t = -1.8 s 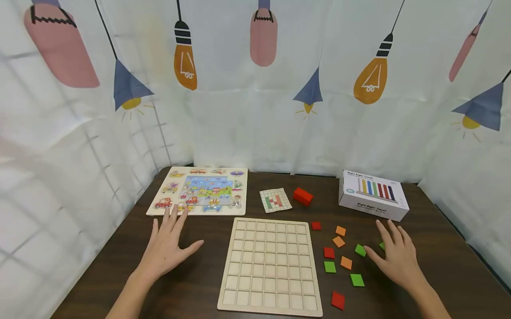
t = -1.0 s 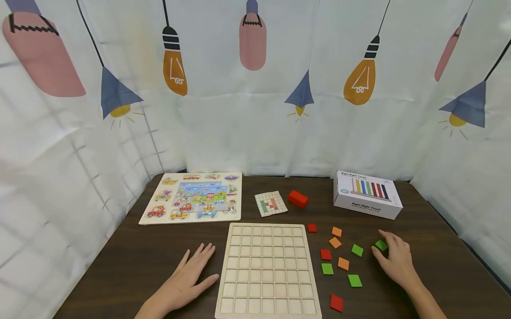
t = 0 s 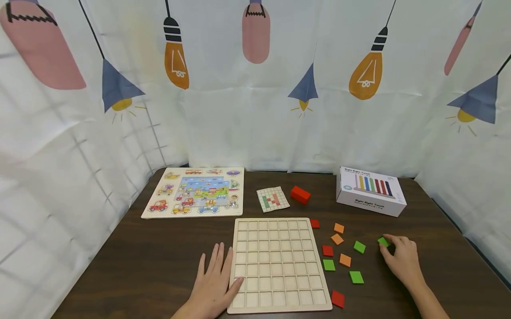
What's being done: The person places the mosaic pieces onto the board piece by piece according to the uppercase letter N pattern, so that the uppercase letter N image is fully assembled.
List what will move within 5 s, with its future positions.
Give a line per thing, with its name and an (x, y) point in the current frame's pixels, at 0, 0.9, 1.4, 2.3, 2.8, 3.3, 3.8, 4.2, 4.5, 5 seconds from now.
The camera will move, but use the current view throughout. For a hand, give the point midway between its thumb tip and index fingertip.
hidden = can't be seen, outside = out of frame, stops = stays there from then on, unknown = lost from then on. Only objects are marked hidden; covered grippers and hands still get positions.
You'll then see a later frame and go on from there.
green square tile: (383, 242) (382, 241) (371, 235) (324, 232) (302, 235) (284, 238) (270, 236) (259, 236) (259, 237) (253, 243)
right hand: (378, 243) (378, 242) (366, 237) (315, 235) (292, 240) (274, 241) (260, 240) (248, 240) (247, 242) (243, 248)

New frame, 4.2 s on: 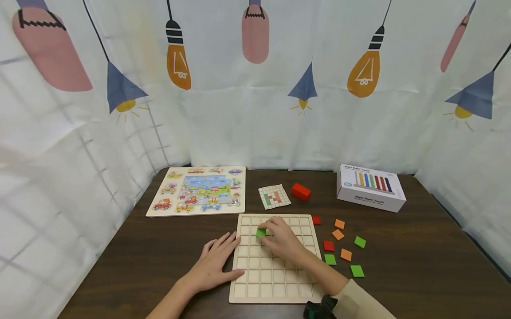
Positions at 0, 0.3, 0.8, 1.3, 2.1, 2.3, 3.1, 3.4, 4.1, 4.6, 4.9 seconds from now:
green square tile: (261, 232) (261, 233) (255, 239) stops
right hand: (251, 236) (250, 238) (245, 244) (246, 244) (247, 245) (247, 245) (256, 241) (272, 237) (308, 234) (341, 234) (350, 237)

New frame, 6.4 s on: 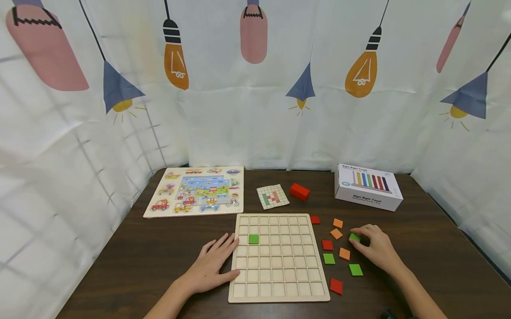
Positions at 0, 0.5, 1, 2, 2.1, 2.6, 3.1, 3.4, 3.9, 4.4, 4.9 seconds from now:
green square tile: (354, 237) (340, 238) (320, 240) (282, 244) (280, 245) (266, 248) (254, 250) stops
right hand: (345, 239) (330, 241) (309, 243) (270, 248) (268, 249) (253, 255) (241, 255) (240, 254) (240, 255) (241, 255) (245, 251)

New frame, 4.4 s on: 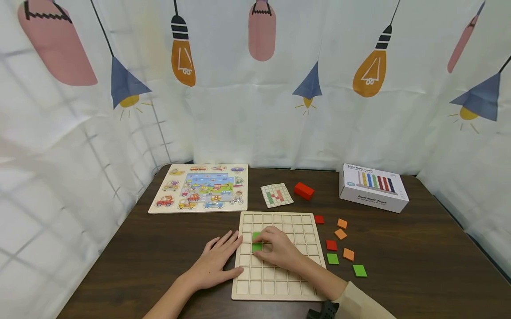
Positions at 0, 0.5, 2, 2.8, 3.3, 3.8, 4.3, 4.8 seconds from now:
right hand: (245, 253) (249, 249) (306, 252) (323, 262) (321, 263) (322, 263) (320, 262) (314, 261)

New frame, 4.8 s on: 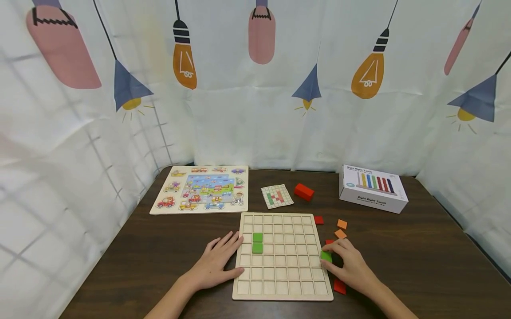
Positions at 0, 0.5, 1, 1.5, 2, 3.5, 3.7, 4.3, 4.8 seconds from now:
green square tile: (326, 257) (312, 255) (293, 255) (276, 256) (261, 258) (258, 258) stops
right hand: (314, 260) (300, 259) (281, 260) (263, 262) (248, 264) (243, 264) (244, 264) (262, 260) (290, 259)

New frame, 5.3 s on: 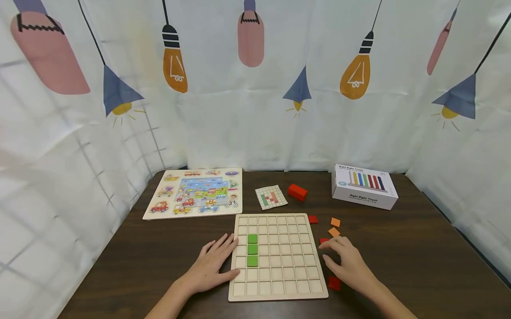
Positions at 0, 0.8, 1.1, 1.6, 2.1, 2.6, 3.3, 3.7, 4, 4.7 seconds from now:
green square tile: (353, 266) (353, 266) (353, 266) (353, 266) (352, 265) (344, 261) (319, 256) (304, 257) (293, 258) (271, 265)
right hand: (316, 257) (341, 268) (344, 271) (343, 271) (342, 269) (333, 264) (308, 261) (293, 262) (282, 264) (257, 273)

